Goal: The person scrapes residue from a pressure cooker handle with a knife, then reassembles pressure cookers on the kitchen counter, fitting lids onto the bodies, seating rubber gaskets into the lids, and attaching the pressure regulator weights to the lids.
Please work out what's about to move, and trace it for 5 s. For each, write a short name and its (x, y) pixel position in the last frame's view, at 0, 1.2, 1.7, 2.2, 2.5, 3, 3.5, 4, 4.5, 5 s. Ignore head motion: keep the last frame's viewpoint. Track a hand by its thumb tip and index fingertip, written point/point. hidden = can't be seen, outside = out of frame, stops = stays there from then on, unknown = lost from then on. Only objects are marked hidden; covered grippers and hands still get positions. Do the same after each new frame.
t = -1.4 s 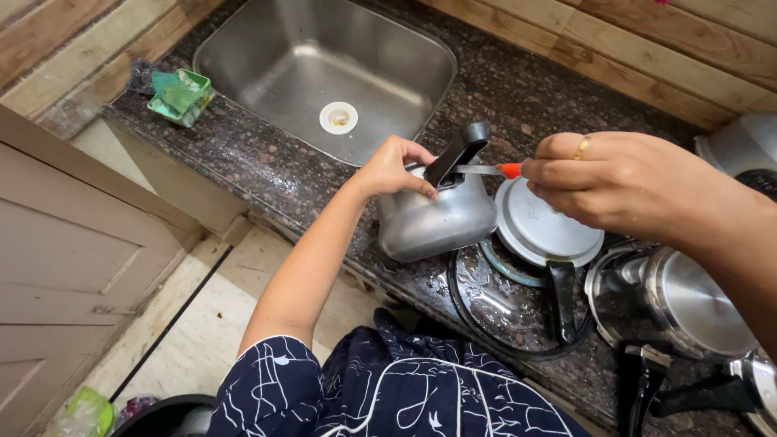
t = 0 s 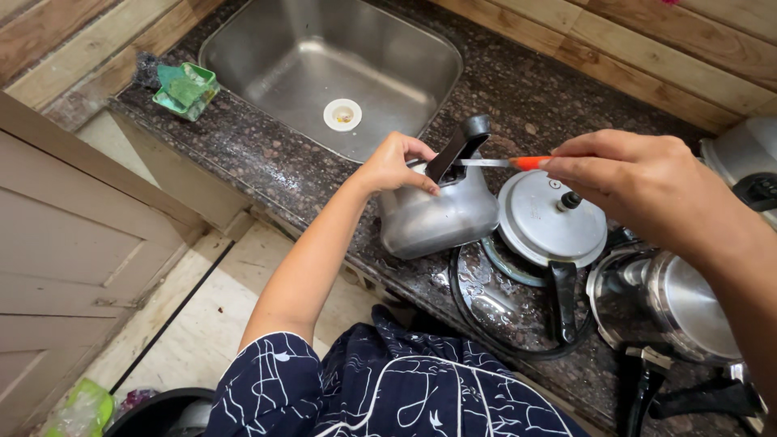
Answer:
orange-handled knife: (512, 163) (502, 171) (497, 148) (509, 153) (508, 152) (512, 157) (509, 167) (498, 169) (510, 157) (510, 166)
right hand: (573, 189)/(551, 168) (563, 203)/(519, 189) (502, 132)/(502, 120) (555, 164)/(528, 143) (536, 170)/(528, 142) (548, 155)/(538, 150) (557, 186)/(526, 168) (522, 180)/(520, 172) (532, 167)/(541, 157) (538, 177)/(554, 170)

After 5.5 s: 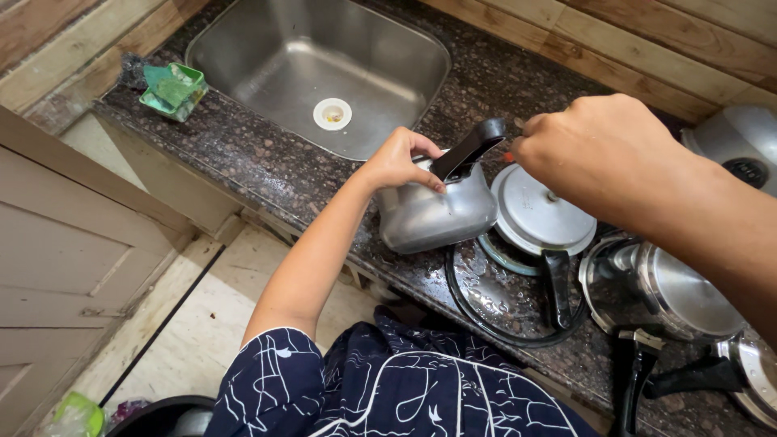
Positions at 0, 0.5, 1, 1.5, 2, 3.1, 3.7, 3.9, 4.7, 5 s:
aluminium pressure cooker body: (437, 210) (436, 209) (444, 215) (463, 213) (453, 134) (469, 119) (462, 121) (460, 117) (445, 151) (445, 159)
orange-handled knife: (507, 157) (510, 154) (532, 176) (561, 202) (468, 275) (381, 237) stops
aluminium cooker lid with black weight: (543, 210) (543, 210) (543, 210) (543, 210) (543, 210) (558, 180) (549, 190) (572, 171) (477, 84) (461, 92)
left hand: (440, 192)/(445, 167) (439, 190)/(443, 167) (452, 200)/(455, 169) (469, 209)/(469, 171) (471, 173)/(488, 164) (459, 173)/(476, 175) (453, 180)/(475, 176) (440, 173)/(450, 134) (386, 91)/(415, 100) (389, 95)/(408, 112)
right hand: (549, 174)/(554, 168) (530, 145)/(533, 151) (554, 168)/(557, 191) (581, 198)/(582, 205) (473, 302)/(479, 266) (540, 276)/(569, 268) (543, 278)/(575, 274) (556, 266)/(587, 262) (522, 179)/(545, 157) (513, 176)/(532, 150)

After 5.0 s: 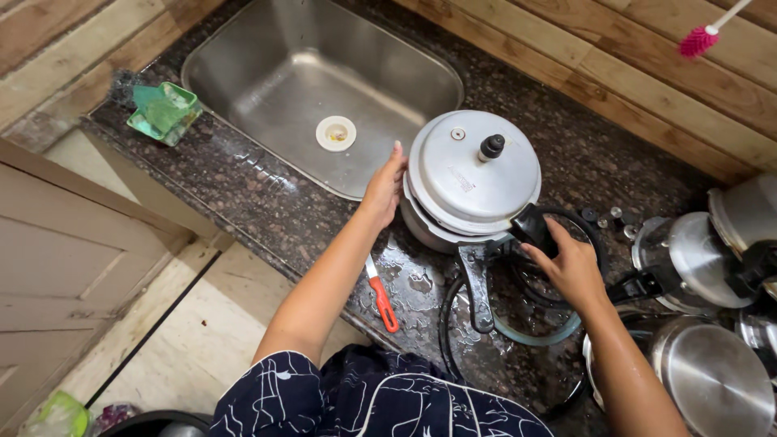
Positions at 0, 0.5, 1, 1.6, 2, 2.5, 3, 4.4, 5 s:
aluminium pressure cooker body: (452, 216) (454, 220) (455, 223) (456, 223) (456, 223) (459, 237) (459, 237) (475, 241) (488, 227)
aluminium cooker lid with black weight: (475, 171) (473, 176) (473, 179) (472, 182) (469, 183) (479, 191) (479, 201) (496, 203) (504, 196)
left hand: (395, 146)/(415, 158) (410, 157)/(421, 162) (410, 158)/(420, 163) (408, 166)/(417, 167) (405, 170)/(412, 162) (482, 201)/(482, 111) (485, 207)/(490, 161) (492, 207)/(503, 134) (497, 297)/(436, 229)
right hand: (525, 248)/(547, 219) (525, 250)/(544, 222) (523, 255)/(544, 226) (525, 256)/(543, 226) (522, 253)/(542, 225) (493, 299)/(575, 242) (524, 290)/(574, 234) (531, 288)/(556, 280) (446, 326)/(483, 283)

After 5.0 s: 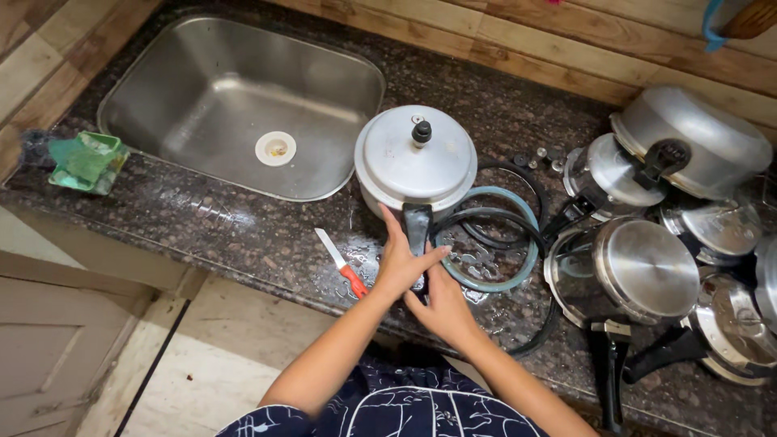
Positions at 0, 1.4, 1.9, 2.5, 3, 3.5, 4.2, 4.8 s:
aluminium pressure cooker body: (415, 188) (485, 96) stops
aluminium cooker lid with black weight: (416, 154) (491, 60) (489, 63) (494, 60) stops
left hand: (445, 252)/(377, 208) (465, 132)/(438, 84) (470, 124)/(434, 81) (470, 130)/(430, 88) (487, 142)/(450, 94) (497, 132)/(457, 83) (498, 157)/(473, 96) (567, 266)/(560, 212)
right hand: (406, 291)/(431, 243) (425, 150)/(450, 127) (571, 238)/(510, 172) (508, 339)/(496, 301) (529, 337)/(521, 317) (592, 367)/(575, 354) outside (631, 356)/(667, 359)

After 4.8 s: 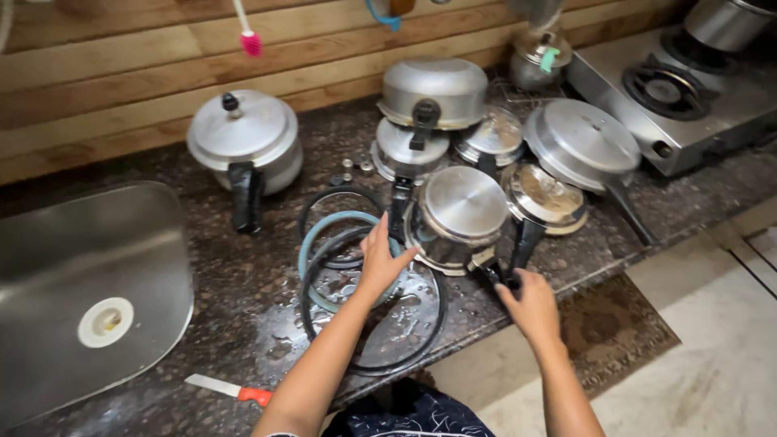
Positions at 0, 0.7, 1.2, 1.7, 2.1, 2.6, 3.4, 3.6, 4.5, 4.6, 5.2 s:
stainless steel pressure cooker body: (456, 218) (458, 220) (467, 224) (474, 223) (473, 227) (502, 191) (496, 203) (497, 216) (483, 232) (477, 232) (484, 242)
left hand: (415, 250)/(382, 213) (425, 201)/(418, 192) (431, 204)/(426, 187) (434, 205)/(431, 187) (432, 216)/(425, 194) (473, 196)/(460, 160) (440, 205)/(422, 180) (448, 227)/(441, 192) (441, 249)/(429, 215) (435, 250)/(421, 218) (442, 251)/(425, 225)
right hand: (497, 282)/(518, 266) (488, 289)/(504, 270) (497, 293)/(512, 266) (506, 293)/(521, 265) (505, 297)/(520, 268) (520, 275)/(533, 246) (529, 288)/(516, 285) (529, 295)/(504, 289) (530, 295)/(503, 302) (525, 289)/(498, 300) (478, 187)/(497, 188)

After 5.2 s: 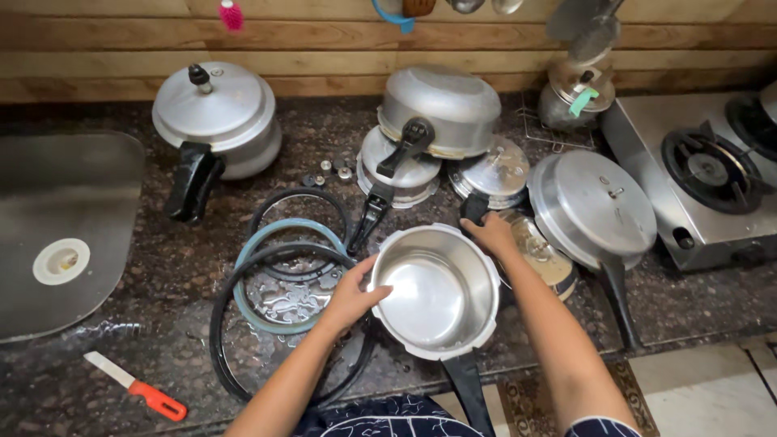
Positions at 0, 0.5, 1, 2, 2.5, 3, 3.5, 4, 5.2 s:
small steel cooker lid: (489, 170) (489, 162) (490, 161) (507, 189) (477, 172) stops
mirror-finish steel cooker lid: (539, 259) (539, 259) (539, 259) (539, 259) (539, 259) (539, 259) (531, 253) (531, 273) (580, 200)
left hand: (389, 288)/(382, 253) (414, 156)/(414, 162) (402, 148)/(402, 152) (402, 150)/(403, 154) (409, 155)/(411, 158) (405, 144)/(412, 154) (418, 201)/(374, 165) (399, 243)/(420, 223) (391, 275)/(402, 243)
right hand: (462, 221)/(485, 225) (457, 223)/(490, 212) (484, 217)/(498, 206) (554, 268)/(552, 232) (473, 233)/(487, 212) (476, 231)/(488, 227) (492, 300)/(526, 292) (498, 336)/(525, 339) (596, 326)/(569, 289)

